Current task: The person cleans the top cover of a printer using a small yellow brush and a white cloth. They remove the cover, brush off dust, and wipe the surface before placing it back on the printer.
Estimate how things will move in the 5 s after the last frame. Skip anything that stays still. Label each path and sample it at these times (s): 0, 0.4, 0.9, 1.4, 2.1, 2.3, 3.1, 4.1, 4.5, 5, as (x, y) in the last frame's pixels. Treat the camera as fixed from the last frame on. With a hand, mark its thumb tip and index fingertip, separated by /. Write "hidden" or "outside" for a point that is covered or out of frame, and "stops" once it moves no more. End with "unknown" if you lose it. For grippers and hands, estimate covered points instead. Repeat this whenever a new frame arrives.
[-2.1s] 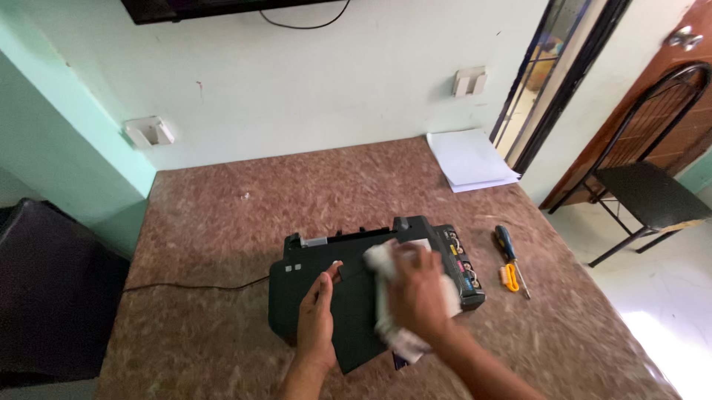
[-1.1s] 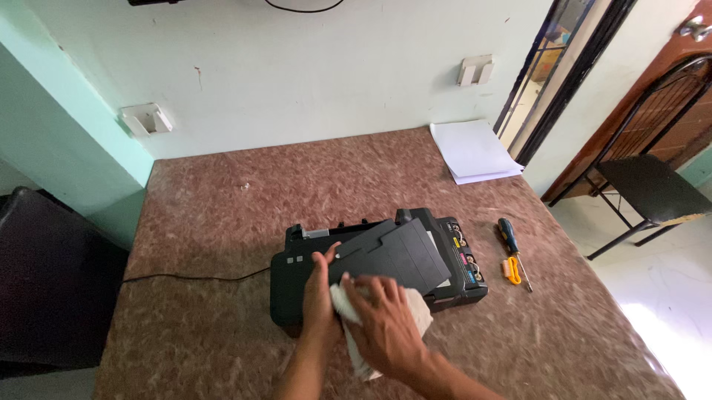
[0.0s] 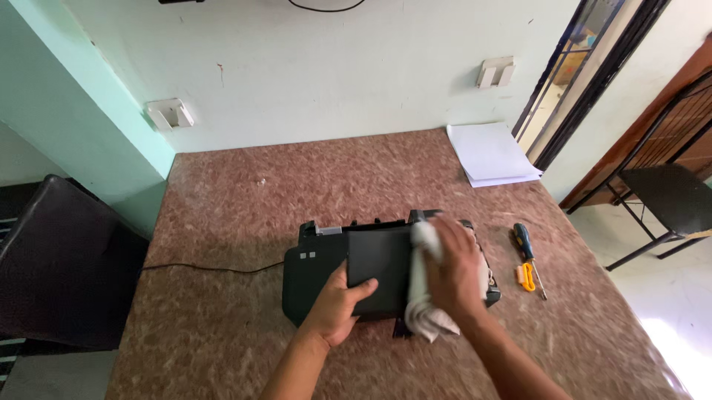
black printer cover: (406, 272) (409, 293) (410, 295) (401, 288) (403, 293) (402, 293) (406, 299) (407, 300) (408, 303) (388, 270)
white cloth: (436, 280) (413, 288) (399, 292) (407, 295) (397, 297) (401, 295) (403, 300) (404, 303) (405, 280) (413, 281)
left hand: (376, 278)/(377, 253) (375, 282)/(378, 262) (380, 284)/(389, 264) (375, 282)/(380, 268) (379, 290)/(386, 267) (379, 285)/(386, 265) (382, 287)/(386, 269) (386, 289)/(392, 272) (384, 298)/(391, 281) (357, 272)/(360, 258)
right hand: (421, 249)/(428, 223) (393, 239)/(397, 218) (386, 270)/(384, 236) (391, 271)/(399, 242) (379, 274)/(394, 255) (384, 267)/(397, 248) (383, 273)/(397, 253) (385, 271)/(399, 253) (377, 276)/(377, 250) (382, 302)/(382, 260)

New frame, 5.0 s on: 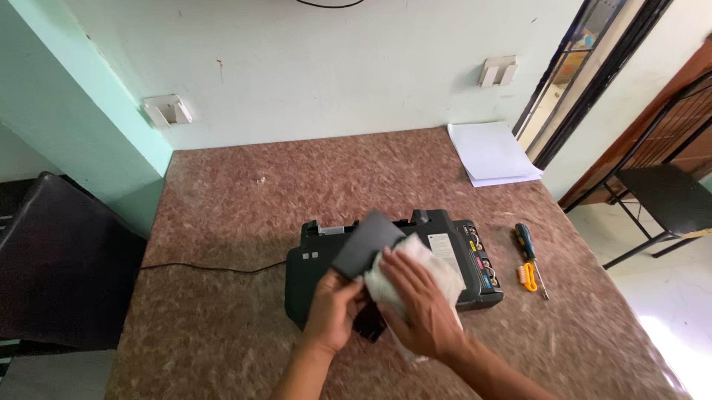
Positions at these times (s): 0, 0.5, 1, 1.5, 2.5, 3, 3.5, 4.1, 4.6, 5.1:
black printer cover: (392, 272) (377, 245) (398, 277) (375, 260) (381, 261) (373, 251) (392, 262) (368, 241) (386, 287) (364, 275)
white cloth: (417, 283) (428, 276) (427, 274) (440, 269) (441, 268) (446, 273) (445, 264) (439, 261) (453, 260) (451, 262)
left hand: (360, 274)/(363, 259) (340, 266)/(353, 254) (362, 286)/(354, 297) (340, 291)/(345, 286) (343, 271)/(347, 258) (337, 267)/(343, 255) (361, 270)/(369, 265) (336, 263)/(334, 247) (317, 264)/(352, 267) (344, 273)/(355, 265)
right hand: (386, 304)/(387, 261) (399, 302)/(388, 270) (394, 246)/(397, 218) (427, 233)/(434, 218) (432, 234)/(439, 213) (455, 229)/(440, 228) (422, 253)/(430, 231) (450, 220)/(437, 219) (446, 221)/(438, 220) (459, 224)/(458, 218)

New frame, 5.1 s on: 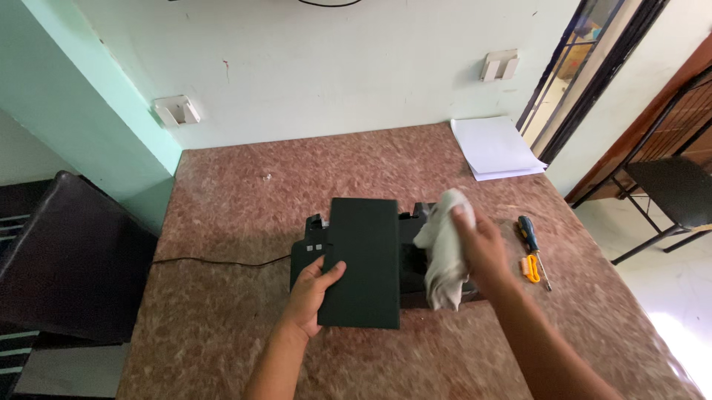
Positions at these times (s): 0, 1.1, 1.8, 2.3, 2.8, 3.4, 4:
white cloth: (446, 250) (429, 271) (421, 272) (432, 279) (436, 261) (438, 277) (425, 282)
right hand: (452, 212)/(453, 207) (417, 246)/(422, 233) (407, 257)/(406, 234) (413, 244)/(416, 220) (436, 213)/(435, 205) (415, 244)/(418, 238) (414, 242)/(421, 231)

